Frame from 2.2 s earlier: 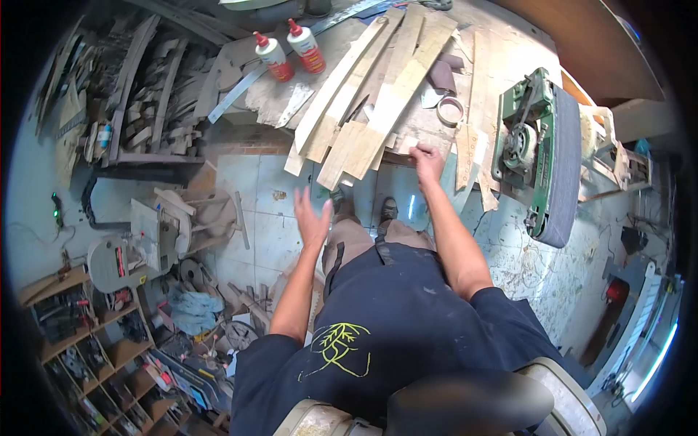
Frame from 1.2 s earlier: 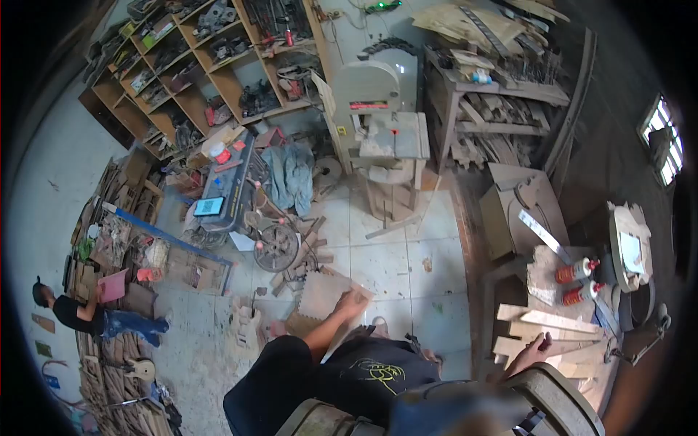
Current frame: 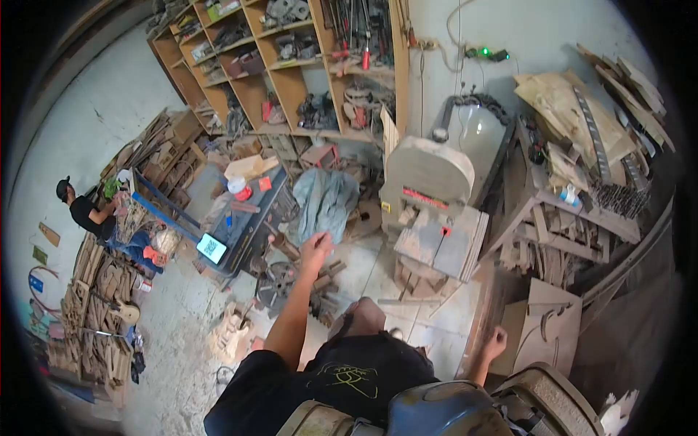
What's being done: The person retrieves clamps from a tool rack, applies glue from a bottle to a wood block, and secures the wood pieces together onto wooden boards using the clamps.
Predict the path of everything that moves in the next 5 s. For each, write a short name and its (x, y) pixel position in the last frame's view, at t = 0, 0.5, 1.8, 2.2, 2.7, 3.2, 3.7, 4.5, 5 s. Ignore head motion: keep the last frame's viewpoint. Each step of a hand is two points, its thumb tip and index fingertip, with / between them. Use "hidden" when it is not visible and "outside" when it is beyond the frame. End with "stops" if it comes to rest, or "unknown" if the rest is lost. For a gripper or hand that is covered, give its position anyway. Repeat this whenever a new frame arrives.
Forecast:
metal F-clamp with brown handle: hidden hidden (358, 10) (364, 8) (358, 4) (330, 6) (319, 94) (309, 323) (296, 411)
left hand: (327, 236)/(329, 234) (332, 91)/(336, 93) outside outside outside outside (314, 100)/(319, 92) (295, 343)/(298, 330) (286, 415)/(283, 407)
right hand: (498, 327)/(496, 329) (476, 313)/(477, 316) (430, 186)/(434, 189) (426, 186)/(430, 189) (423, 186)/(428, 189) (420, 191)/(425, 193) (429, 238)/(433, 237) (423, 319)/(426, 316) (394, 322)/(396, 322)

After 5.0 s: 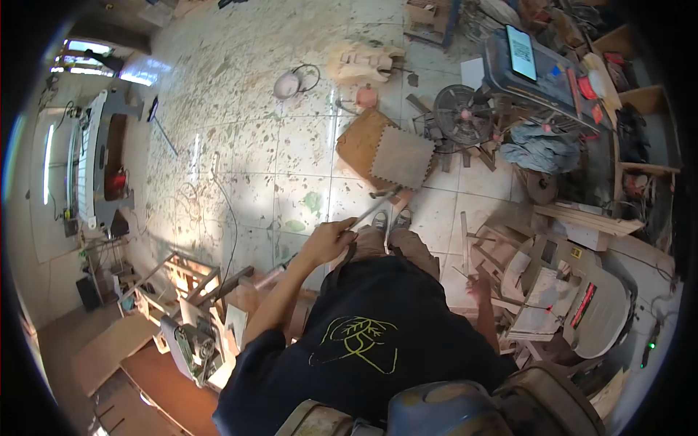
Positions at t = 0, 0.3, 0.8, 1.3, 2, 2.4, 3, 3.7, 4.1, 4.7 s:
metal F-clamp with brown handle: (351, 226) (303, 209) (231, 151) (221, 88) (229, 39) outside outside outside outside (326, 3)
black and orange spring clamp: hidden hidden hidden hidden hidden hidden hidden outside outside (175, 20)
left hand: (350, 233)/(356, 219) (299, 221)/(300, 210) (219, 156)/(220, 151) (211, 86)/(216, 88) (230, 34)/(229, 40) outside outside outside outside outside
right hand: (470, 274)/(470, 276) (465, 239)/(467, 241) (386, 176)/(389, 180) (364, 94)/(365, 101) outside outside outside outside outside (163, 22)/(178, 20)

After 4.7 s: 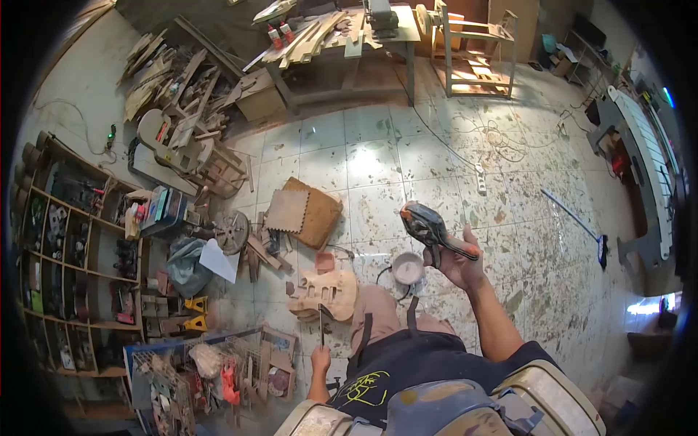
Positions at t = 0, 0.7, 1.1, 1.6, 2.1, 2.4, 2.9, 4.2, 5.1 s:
metal F-clamp with brown handle: (322, 332) (289, 169) (287, 77) (286, 23) (293, 15) (305, 21) (314, 20) (287, 17) (286, 17)
black and orange spring clamp: (430, 230) (369, 99) (370, 72) (349, 32) (334, 27) (345, 24) (353, 27) (344, 26) (344, 26)
small pale wood block: hidden hidden hidden (335, 42) (335, 42) (335, 42) (335, 42) (266, 51) (252, 69)
left hand: (324, 345)/(324, 348) (289, 184)/(298, 196) (285, 96)/(292, 105) (285, 39)/(290, 44) (299, 22)/(297, 29) (311, 27)/(309, 32) (317, 30)/(314, 33) (264, 44)/(264, 46) (251, 57)/(249, 59)
right hand: (464, 230)/(427, 233) (366, 113)/(360, 112) (367, 76)/(361, 79) (345, 33)/(347, 36) (326, 27)/(339, 29) (339, 25)/(352, 22) (351, 30)/(358, 22) (280, 34)/(288, 31) (269, 38)/(276, 34)

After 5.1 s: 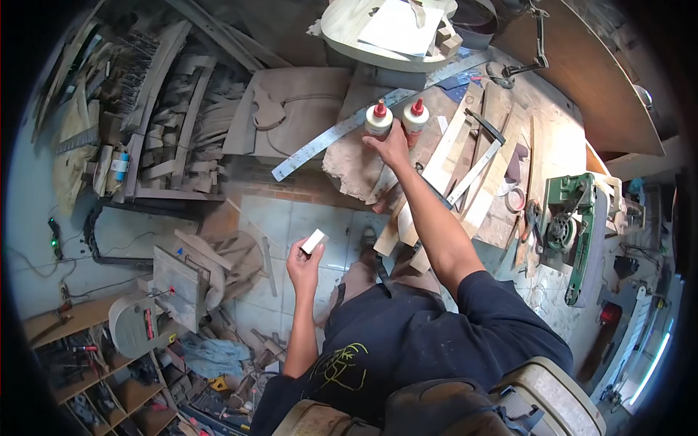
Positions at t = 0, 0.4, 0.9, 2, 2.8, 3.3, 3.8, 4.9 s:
small pale wood block: (313, 242) (313, 245) (311, 242) (423, 200) (442, 217) (446, 219) (451, 218) (452, 222)
white glue bottle with red nozzle: (414, 121) (414, 121) (415, 121) (553, 208) (557, 236) (548, 236) (548, 232) (565, 257)
left hand: (320, 246)/(312, 238) (321, 249)/(312, 241) (319, 247)/(310, 238) (425, 221)/(419, 200) (436, 238)/(436, 218) (441, 240)/(442, 221) (447, 240)/(446, 220) (449, 244)/(449, 224)
right hand: (367, 138)/(386, 123) (373, 143)/(384, 123) (407, 131)/(432, 115) (556, 201)/(553, 182) (543, 217)/(556, 202) (538, 218)/(552, 212) (538, 226)/(543, 205) (564, 238)/(575, 237)

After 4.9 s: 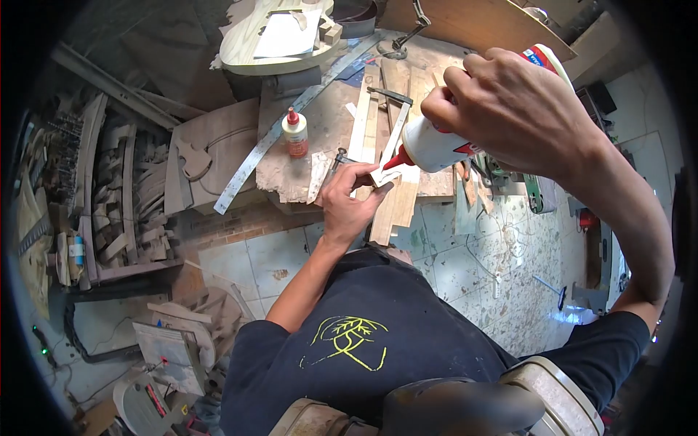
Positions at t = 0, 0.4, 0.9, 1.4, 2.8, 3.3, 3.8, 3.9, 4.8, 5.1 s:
small pale wood block: (385, 175) (376, 177) (307, 193) (291, 188) (361, 155) (368, 161) (374, 169) stops
white glue bottle with red nozzle: (474, 118) (475, 120) (392, 92) (329, 113) stops
left hand: (385, 186)/(376, 167) (374, 187)/(365, 169) (315, 200)/(299, 190) (299, 194)/(283, 186) (363, 168)/(352, 150) (364, 177)/(358, 155) (375, 182)/(370, 160) (376, 183)/(373, 161) (368, 177)/(363, 156) (372, 181)/(367, 159)
right hand: (468, 110)/(473, 99) (464, 115)/(463, 101) (381, 117)/(379, 97) (317, 127)/(325, 108) (384, 184)/(382, 145) (391, 185)/(390, 142) (402, 213)/(387, 157) (394, 218)/(377, 165) (377, 224)/(370, 170) (407, 197)/(396, 147)

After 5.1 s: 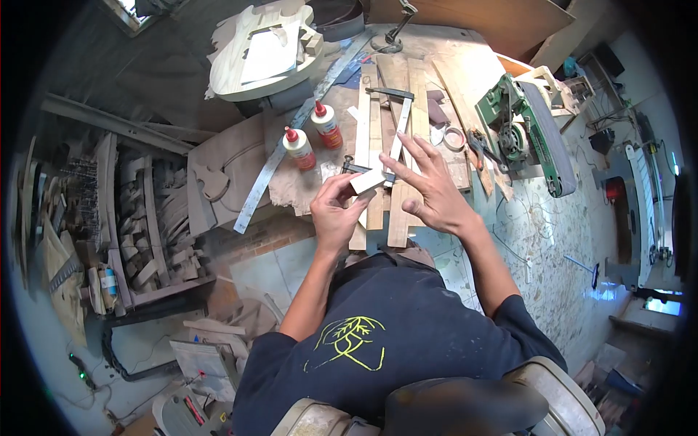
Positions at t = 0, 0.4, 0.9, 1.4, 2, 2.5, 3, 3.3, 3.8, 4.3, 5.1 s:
black and orange spring clamp: (479, 148) (479, 148) (479, 148) (479, 148) (479, 148) (479, 148) (479, 148) (479, 148) (477, 146) (473, 160) (458, 196)
small pale wood block: (368, 181) (359, 184) (356, 177) (401, 186) (442, 202) (433, 198) stops
left hand: (369, 194)/(360, 173) (362, 197)/(354, 178) (360, 188)/(348, 173) (404, 197)/(395, 191) (422, 226)/(423, 237) (435, 217)/(434, 218) (433, 204)/(432, 202) stops
right hand: (398, 212)/(385, 159) (405, 222)/(384, 169) (382, 224)/(380, 176) (420, 194)/(423, 169) (447, 198)/(450, 188) (440, 193)/(441, 185) (439, 190)/(439, 184) (452, 180)/(456, 174) (472, 164)/(490, 146) (482, 173)/(482, 163) (463, 208)/(471, 204)

